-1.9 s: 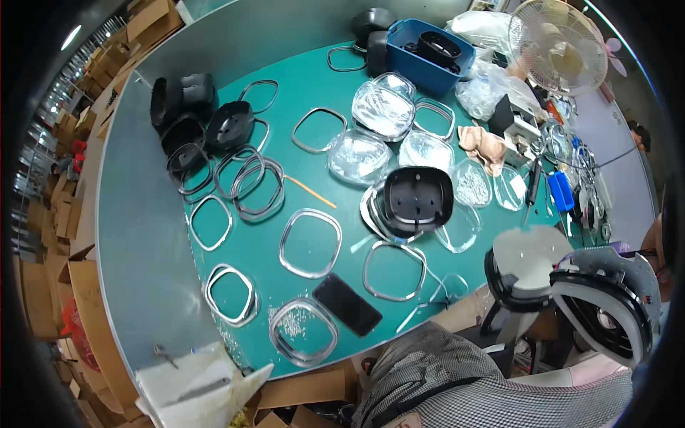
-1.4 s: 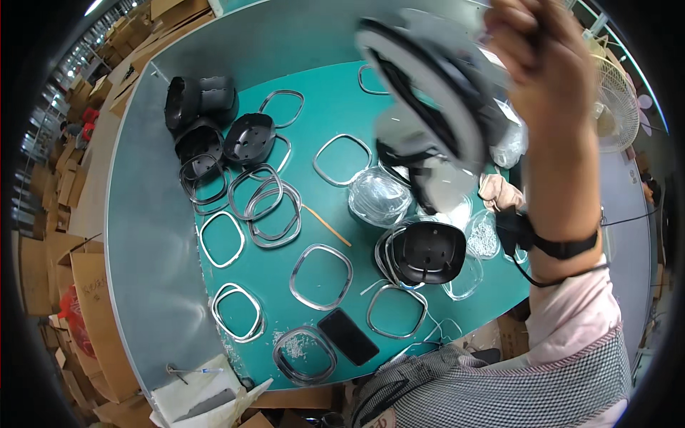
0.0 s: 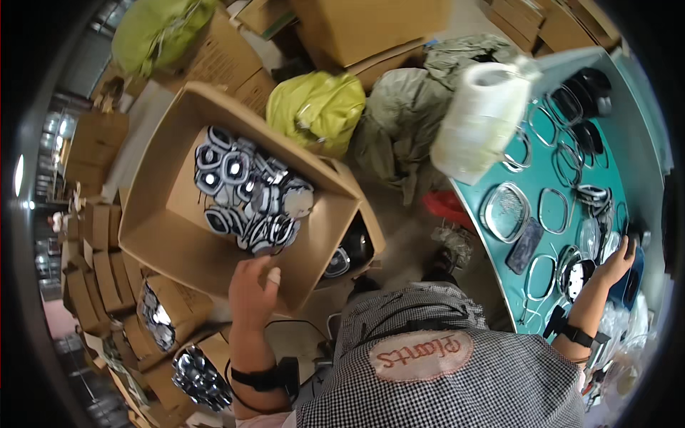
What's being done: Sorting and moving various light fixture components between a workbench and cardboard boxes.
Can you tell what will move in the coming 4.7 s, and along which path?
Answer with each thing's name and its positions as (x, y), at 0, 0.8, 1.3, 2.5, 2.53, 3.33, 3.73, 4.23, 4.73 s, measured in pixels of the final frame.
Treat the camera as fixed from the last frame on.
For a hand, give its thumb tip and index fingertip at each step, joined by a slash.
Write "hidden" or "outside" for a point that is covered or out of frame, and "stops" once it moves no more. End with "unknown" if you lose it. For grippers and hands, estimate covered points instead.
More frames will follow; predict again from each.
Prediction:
bunch of square lamp modules with wires: (280, 177) (262, 174) (263, 167) (300, 194) (300, 193) (306, 195) (298, 197) (298, 194) (303, 210)
left hand: (277, 273)/(270, 260) (264, 177)/(253, 188) (266, 168)/(264, 178) (298, 215)/(300, 219) (293, 211)/(294, 214) (249, 193)/(243, 196) (250, 190)/(250, 199) (240, 199)/(230, 201) (236, 215)/(231, 210)
right hand: (626, 238)/(632, 239) (312, 223)/(307, 210) (361, 220)/(357, 211) (314, 212)/(307, 225) (315, 211)/(309, 223) (320, 215)/(319, 229) (301, 207)/(303, 223) (301, 202)/(299, 215) (311, 208)/(311, 223)

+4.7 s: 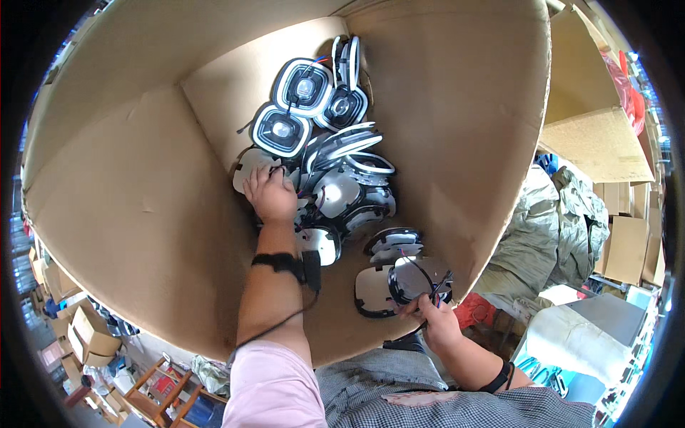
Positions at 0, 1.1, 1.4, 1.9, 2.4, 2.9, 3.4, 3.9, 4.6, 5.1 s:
bunch of square lamp modules with wires: (404, 276) (408, 265) (410, 275) (384, 267) (398, 276) (406, 273) (393, 273) (390, 276) (400, 277) (390, 308)
left hand: (284, 179)/(280, 166) (296, 164)/(291, 163) (305, 209)/(296, 210) (406, 337)/(399, 325) (316, 223)/(280, 201) (341, 200)/(322, 195) (313, 206)/(306, 200) (323, 233)/(318, 215) (300, 220)/(293, 222) (376, 367)/(374, 365)
right hand: (423, 295)/(410, 310) (423, 299)/(412, 315) (415, 297)/(403, 312) (404, 306)/(394, 321) (418, 302)/(416, 320) (431, 306)/(431, 321) (420, 302)/(421, 319) (413, 304)/(414, 314) (412, 302)/(407, 317) (390, 339)/(365, 323)

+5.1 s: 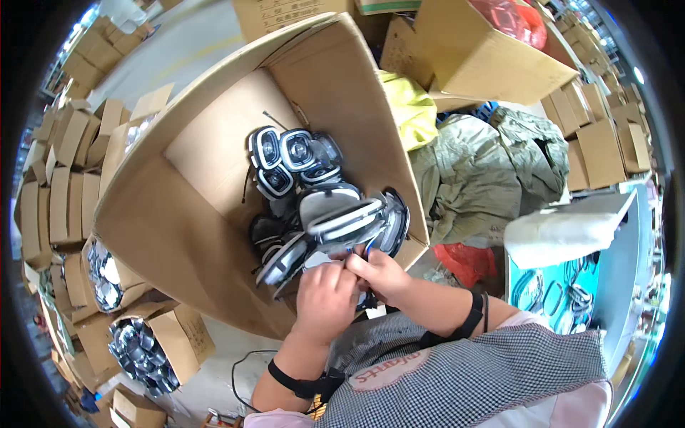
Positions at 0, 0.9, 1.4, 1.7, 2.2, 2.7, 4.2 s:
bunch of square lamp modules with wires: (337, 230) (610, 370) (609, 328) (584, 318) (569, 315) (589, 319) hidden
bunch of square lamp modules with wires: hidden hidden hidden hidden (460, 320) (308, 254) (364, 250)
left hand: (351, 284)/(348, 281) (479, 379)/(480, 346) (532, 339)/(530, 317) (505, 345)/(500, 333) (484, 343)/(482, 333) (317, 265)/(298, 256) (287, 227)/(284, 229)
right hand: (348, 254)/(335, 259) (613, 360)/(595, 367) (623, 325)/(616, 328) (595, 331)/(590, 332) (579, 344)/(575, 351) (585, 305)/(581, 297) (394, 272)/(393, 281)

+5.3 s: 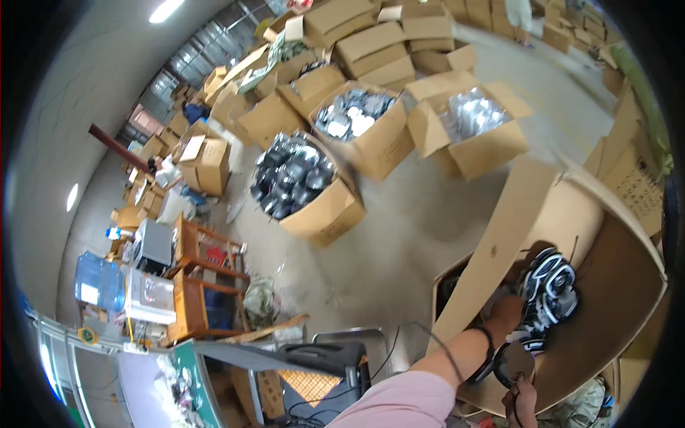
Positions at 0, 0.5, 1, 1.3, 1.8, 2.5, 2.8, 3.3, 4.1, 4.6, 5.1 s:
bunch of square lamp modules with wires: (514, 363) (516, 364) (506, 352) (496, 347) (509, 353) (512, 359) (504, 339) (503, 341) (517, 345) (502, 336) (505, 332)
left hand: (518, 309)/(519, 306) (514, 367)/(512, 360) (522, 361)/(508, 364) (514, 356)/(508, 357) (515, 362)/(511, 361) (518, 356)/(508, 355) (502, 352)/(491, 347) (474, 344)/(469, 340) (481, 337)/(478, 342) (462, 334)/(459, 334) (463, 327)/(463, 335)
right hand: (525, 376)/(520, 378) (534, 370)/(521, 371) (511, 369)/(512, 364) (503, 381)/(504, 373) (509, 401)/(512, 387) (525, 400)/(525, 391) (512, 388)/(514, 380) (521, 365)/(529, 362) (464, 363)/(461, 359) (496, 338)/(499, 334) (518, 358)/(518, 355)

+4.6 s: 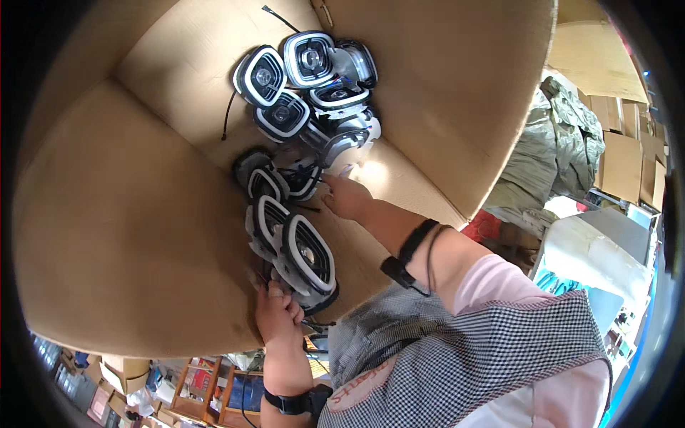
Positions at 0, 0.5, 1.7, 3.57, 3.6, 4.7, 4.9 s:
bunch of square lamp modules with wires: (293, 251) (295, 246) (332, 226) (323, 262) (324, 263) (316, 272) (317, 278)
left hand: (273, 281)/(275, 279) (266, 273)/(279, 273) (317, 257)/(328, 260) (308, 308)/(317, 321) (306, 309)/(315, 322) (316, 335)/(321, 348) (315, 341)/(320, 351)
right hand: (326, 194)/(326, 184) (362, 214)/(359, 208) (351, 74)/(365, 59) (324, 162)/(331, 151) (323, 170)/(330, 157) (302, 157)/(305, 162) (315, 173)/(318, 176)

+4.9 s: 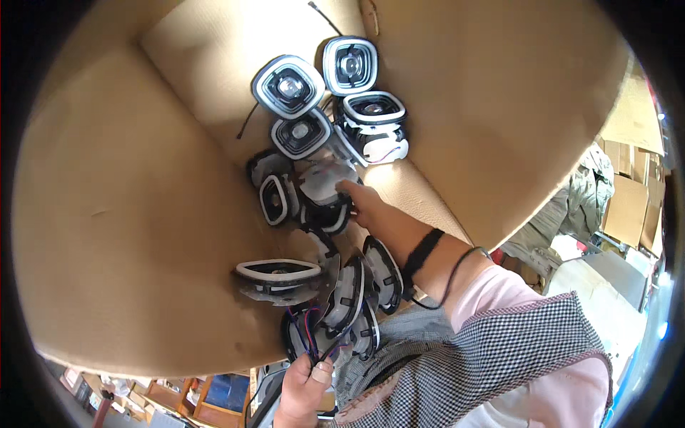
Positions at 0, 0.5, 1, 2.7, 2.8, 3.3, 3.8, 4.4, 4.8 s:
bunch of square lamp modules with wires: (326, 294) (331, 320) (326, 321) (570, 308) (567, 302) (566, 302) (566, 302) hidden hidden
stack of square lamp modules: (326, 193) (385, 228) (563, 331) (574, 369) (573, 360) (575, 367) (582, 405) hidden hidden
left hand: (324, 361)/(326, 371) (321, 400)/(322, 403) (317, 406)/(316, 412) (581, 338)/(583, 330) (579, 331)/(582, 321) (567, 371)/(578, 365) (415, 347)/(405, 334) (324, 205)/(285, 211) (304, 181)/(268, 192)
right hand: (337, 185)/(339, 189) (414, 222)/(410, 213) (584, 327)/(566, 281) (573, 371)/(572, 367) (575, 364)/(569, 361) (577, 376)/(577, 383) (596, 380)/(610, 377) (467, 307)/(482, 266) (445, 261)/(444, 236)

